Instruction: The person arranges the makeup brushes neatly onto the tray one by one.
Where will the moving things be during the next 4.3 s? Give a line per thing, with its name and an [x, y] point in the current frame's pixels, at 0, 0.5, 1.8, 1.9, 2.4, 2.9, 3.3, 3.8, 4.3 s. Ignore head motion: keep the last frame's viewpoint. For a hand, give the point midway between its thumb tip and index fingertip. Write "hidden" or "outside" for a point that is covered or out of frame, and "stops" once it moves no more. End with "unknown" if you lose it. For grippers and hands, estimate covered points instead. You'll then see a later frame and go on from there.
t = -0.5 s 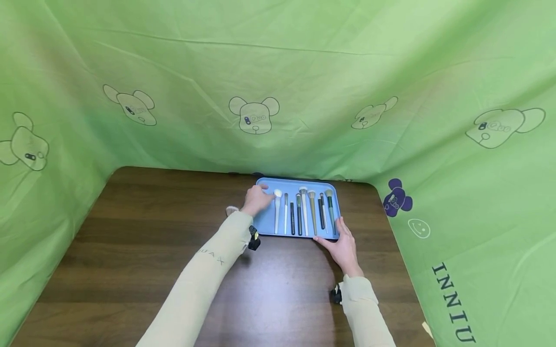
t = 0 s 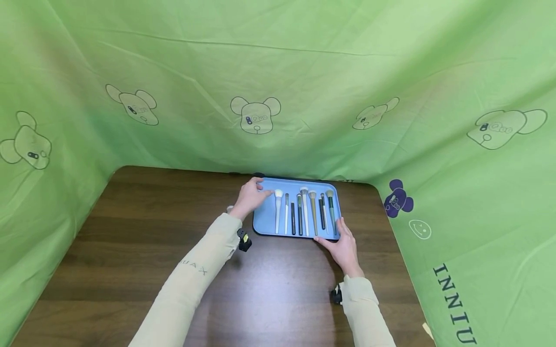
large cream-handled makeup brush: hidden hidden [229, 234] [229, 234] [228, 234] [231, 229] [237, 224] [249, 216] [261, 206]
left hand: [272, 185] [260, 191] [234, 227] [233, 227] [233, 227] [237, 223] [244, 217] [255, 210] [266, 199]

